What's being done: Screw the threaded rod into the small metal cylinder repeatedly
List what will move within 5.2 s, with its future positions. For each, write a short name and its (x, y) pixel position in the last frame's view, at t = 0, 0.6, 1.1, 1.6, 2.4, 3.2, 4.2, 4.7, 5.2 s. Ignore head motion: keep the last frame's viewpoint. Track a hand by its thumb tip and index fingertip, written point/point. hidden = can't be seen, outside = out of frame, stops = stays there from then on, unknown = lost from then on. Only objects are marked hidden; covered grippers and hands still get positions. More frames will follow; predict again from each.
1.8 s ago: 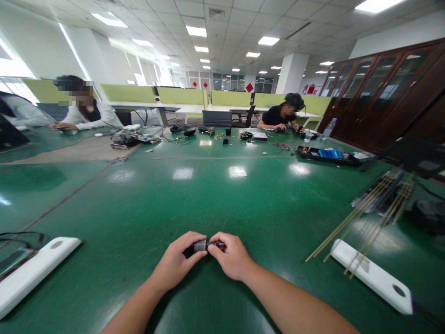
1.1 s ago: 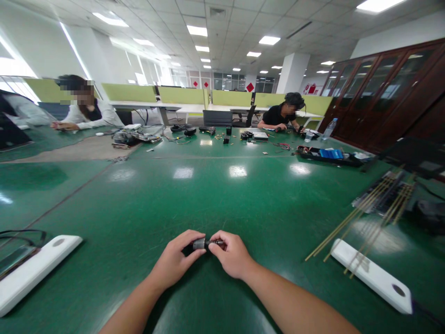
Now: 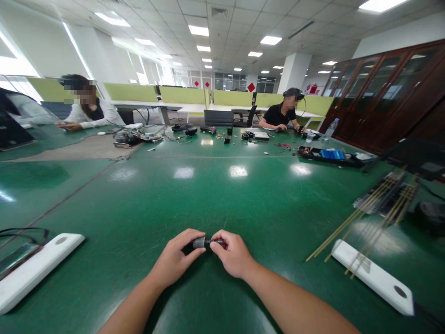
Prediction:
left hand: (202, 248)/(205, 236) (202, 248)/(205, 236) (203, 248)/(205, 236) (202, 249)/(205, 236) (202, 248)/(205, 236) (201, 248)/(204, 235) (199, 245)/(201, 231) (200, 244)/(199, 228) (197, 242)/(198, 228)
right hand: (213, 244)/(212, 244) (213, 244)/(212, 244) (213, 244)/(212, 245) (213, 244)/(212, 245) (213, 244)/(212, 244) (213, 243)/(212, 244) (214, 240)/(213, 245) (215, 239)/(213, 245) (217, 236)/(216, 245)

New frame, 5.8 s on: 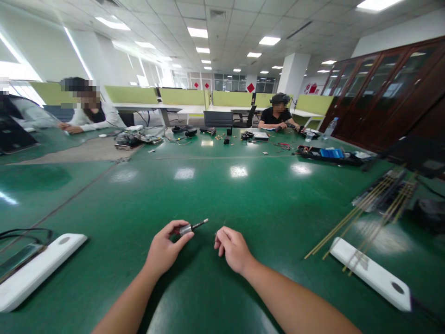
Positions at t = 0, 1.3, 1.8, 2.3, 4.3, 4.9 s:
right hand: (219, 231)/(216, 243) (215, 238)/(213, 251) (214, 238)/(212, 249) (203, 270)/(198, 272) (200, 296)/(191, 287) (202, 283)/(195, 271)

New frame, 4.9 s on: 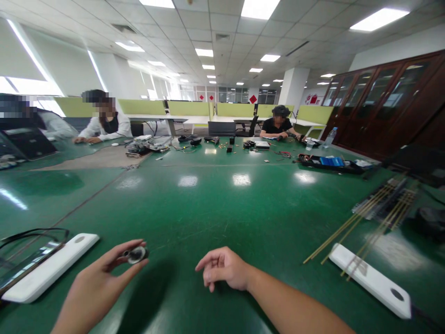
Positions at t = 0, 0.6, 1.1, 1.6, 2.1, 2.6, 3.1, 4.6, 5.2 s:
small metal cylinder with threaded rod: (137, 253) (205, 249) (204, 244) stops
left hand: (154, 257)/(150, 238) (209, 254)/(212, 240) (209, 248)/(212, 240) (208, 250)/(210, 238) stops
right hand: (205, 277)/(198, 268) (227, 250)/(221, 230) (220, 250)/(215, 239) (217, 249)/(213, 243) (214, 247)/(212, 243) (215, 246)/(212, 243) stops

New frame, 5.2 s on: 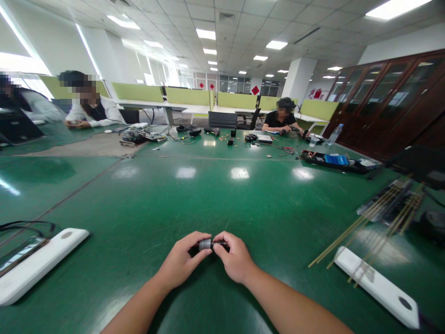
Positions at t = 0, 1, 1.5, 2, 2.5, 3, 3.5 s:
right hand: (217, 246)/(214, 244) (216, 246)/(214, 244) (216, 246)/(214, 244) (218, 245)/(215, 243) (218, 243)/(216, 244) (219, 240)/(218, 242) (221, 234)/(219, 242)

